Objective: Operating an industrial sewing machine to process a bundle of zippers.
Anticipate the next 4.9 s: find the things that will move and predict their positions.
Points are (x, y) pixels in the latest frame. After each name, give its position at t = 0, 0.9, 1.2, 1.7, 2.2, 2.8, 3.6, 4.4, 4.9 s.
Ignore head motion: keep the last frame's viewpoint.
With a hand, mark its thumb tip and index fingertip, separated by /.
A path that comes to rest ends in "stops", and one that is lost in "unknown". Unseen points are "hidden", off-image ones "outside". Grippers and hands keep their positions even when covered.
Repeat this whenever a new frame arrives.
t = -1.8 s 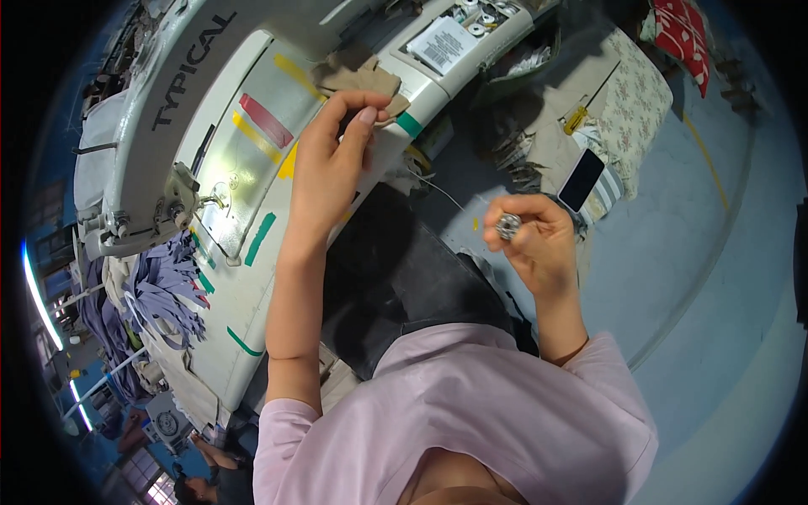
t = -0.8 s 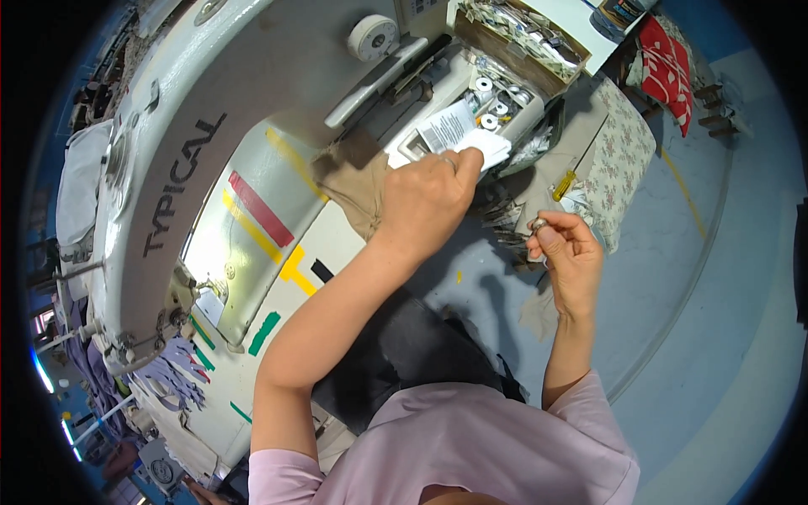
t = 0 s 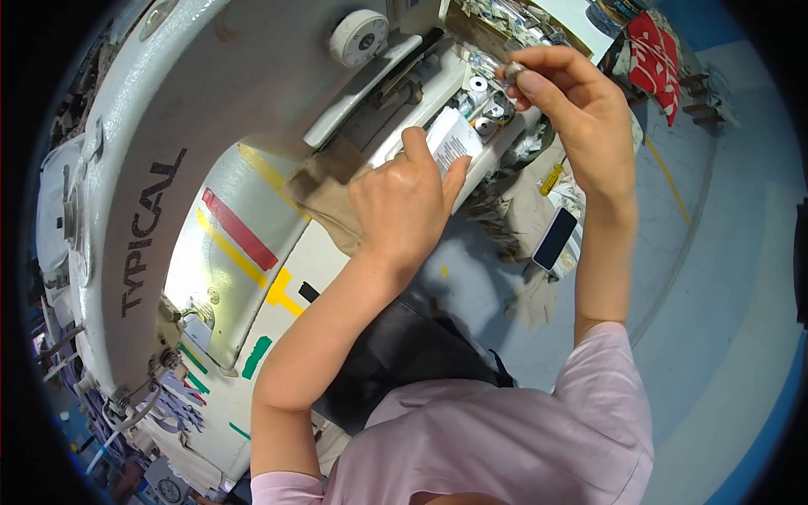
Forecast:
empty metal bobbin: (513, 73) (421, 135) (422, 153) (422, 153) (422, 153) (422, 153) hidden hidden hidden
stack of white printed labels: (454, 139) (469, 159) (474, 166) (472, 179) (479, 170) (478, 161) (457, 157) stops
small metal bobbin with thread: hidden hidden hidden hidden hidden (459, 102) (512, 248) outside outside
left hand: (461, 162)/(418, 149) (445, 177)/(445, 173) (444, 179)/(444, 173) (437, 178)/(441, 182) (445, 175)/(448, 178) (448, 172)/(447, 175) (426, 147)/(400, 128) outside/(240, 504) outside
right hand: (519, 74)/(508, 57) (419, 129)/(413, 117) (454, 95)/(453, 91) (443, 140)/(441, 131) (451, 137)/(462, 135) (476, 109)/(465, 91) (504, 255)/(500, 244) (312, 414)/(299, 406) (311, 402)/(305, 400)

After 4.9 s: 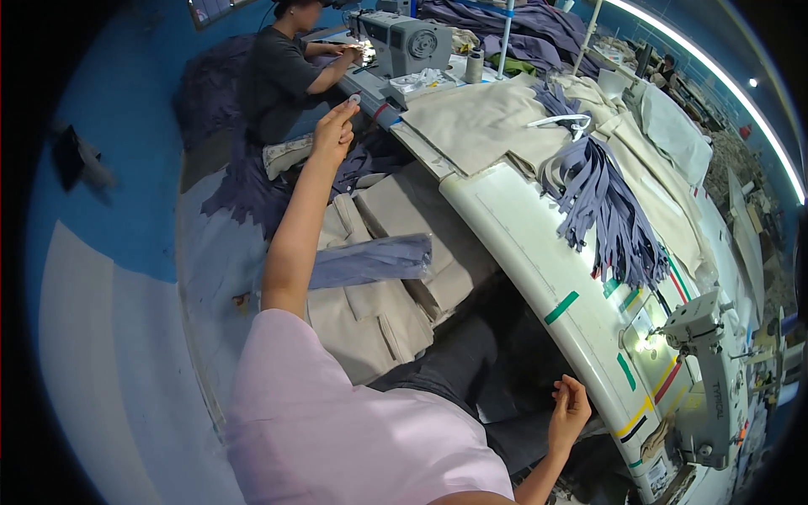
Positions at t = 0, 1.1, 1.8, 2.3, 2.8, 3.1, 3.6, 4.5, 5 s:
small metal bobbin with thread: (355, 100) (368, 51) (377, 67) (371, 66) (373, 69) (368, 76) hidden hidden hidden
bobbin wound with purple thread: hidden hidden hidden hidden hidden hidden (411, 115) (418, 117) (471, 213)
left hand: (351, 103)/(353, 102) (374, 43)/(371, 51) (369, 63)/(375, 64) (364, 63)/(367, 63) (364, 64)/(366, 65) (365, 69)/(365, 71) (362, 68)/(362, 70) (419, 117)/(416, 112) (513, 242)/(515, 250)
right hand: (567, 384)/(566, 377) (602, 345)/(606, 339) (601, 346)/(603, 339) (602, 346)/(604, 339) (601, 348)/(604, 340) (601, 347)/(605, 339) (600, 347)/(604, 340) (600, 349)/(605, 340) (564, 331)/(568, 317)

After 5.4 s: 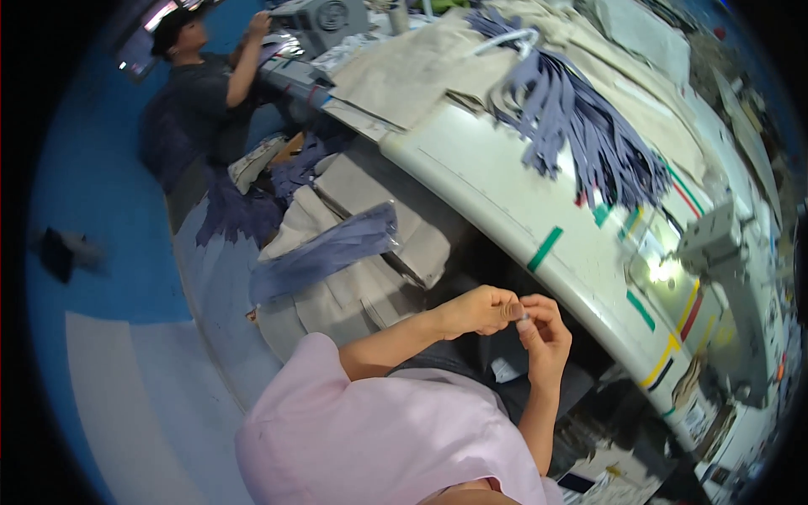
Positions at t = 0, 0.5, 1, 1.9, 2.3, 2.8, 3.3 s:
bobbin wound with purple thread: (521, 312) (535, 324) (545, 330) (565, 342) (592, 369) (553, 372) (550, 357)
dark metal bobbin case: hidden hidden (534, 302) (562, 336) (572, 390) (557, 364) (560, 352)
left hand: (519, 304)/(512, 322) (518, 320)/(518, 324) (537, 310)/(547, 297) (559, 344)/(568, 322) (560, 401)/(578, 375) (548, 371)/(568, 349) (551, 368)/(567, 342)
right hand: (518, 320)/(521, 310) (543, 338)/(543, 330) outside/(569, 495) (580, 350)/(574, 344) (604, 376)/(596, 369) (564, 380)/(565, 375) (553, 366)/(567, 368)

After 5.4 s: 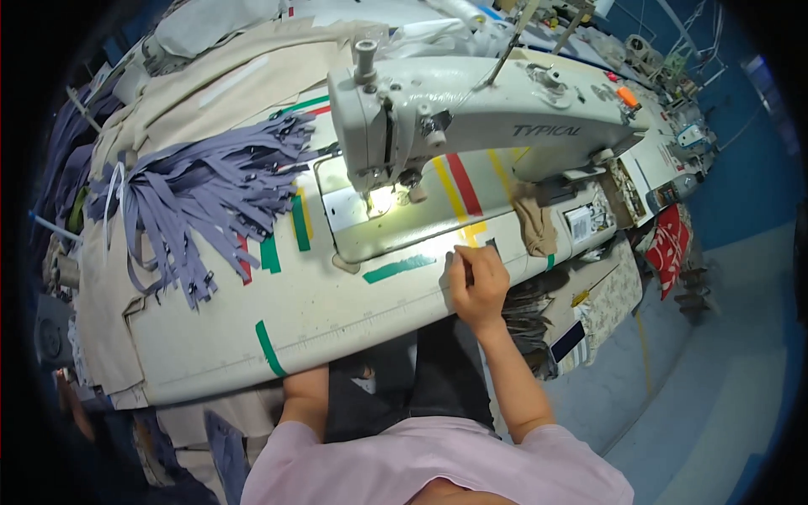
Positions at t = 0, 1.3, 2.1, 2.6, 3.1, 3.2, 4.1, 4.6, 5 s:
bundle of purple zippers: (202, 189) (202, 189) (196, 194) hidden (137, 373) (168, 333) (258, 309) (272, 316) (275, 319)
left hand: (381, 235)/(384, 224) (328, 402)/(333, 397) (125, 186)/(130, 162) unknown
right hand: (458, 257)/(459, 250) (474, 246)/(466, 237) (471, 259)/(463, 251) (153, 350)/(167, 168) (212, 344)/(253, 148) (252, 316)/(270, 191) (368, 265)/(372, 250) (361, 242)/(355, 234) (381, 233)/(369, 226)

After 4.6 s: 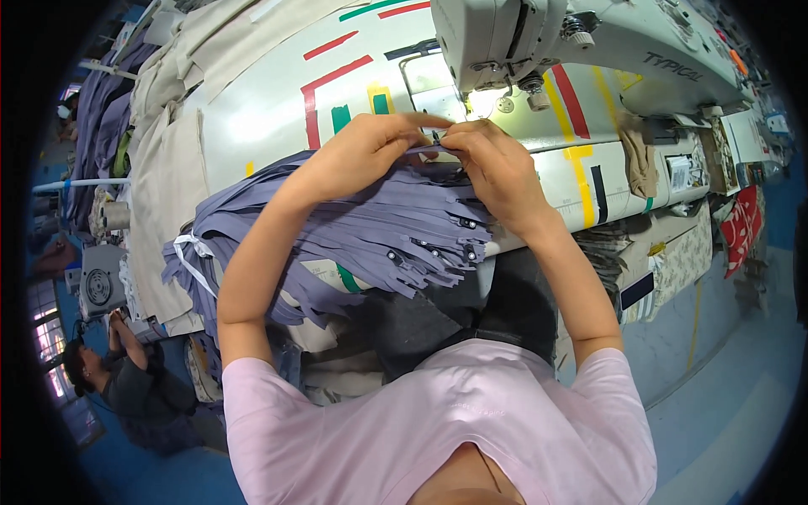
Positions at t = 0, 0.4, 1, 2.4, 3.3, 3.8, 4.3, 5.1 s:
bundle of purple zippers: (347, 227) (350, 230) (384, 237) (398, 236) (399, 240) (397, 241) (401, 240) (394, 243)
left hand: (420, 134)/(443, 120) (384, 133)/(397, 122) (461, 127)/(459, 119) (441, 151)/(467, 131) (436, 149)/(464, 124) (434, 142)/(453, 117) (432, 141)/(449, 114) (427, 138)/(450, 110)
right hand: (459, 150)/(454, 141) (482, 143)/(471, 133) (510, 145)/(503, 129) (502, 152)/(492, 131) (501, 137)/(490, 120) (492, 140)/(489, 121) (487, 140)/(501, 136) (481, 146)/(494, 135)

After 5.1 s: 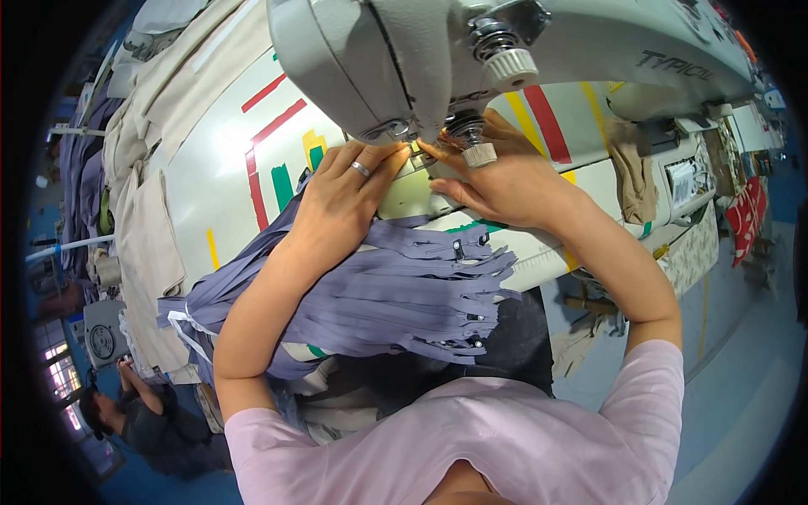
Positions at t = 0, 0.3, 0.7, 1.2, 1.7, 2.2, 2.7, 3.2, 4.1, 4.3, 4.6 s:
left hand: (379, 185)/(401, 148) (376, 178)/(402, 145) (365, 170)/(398, 146) (358, 168)/(384, 144) stops
right hand: (441, 188)/(459, 170) (440, 184)/(453, 165) (620, 156)/(632, 138) (724, 112)/(733, 100) (723, 118)/(732, 108) (711, 114)/(719, 104) (712, 117)/(719, 106) (710, 116)/(716, 105) (726, 112)/(736, 100) stops

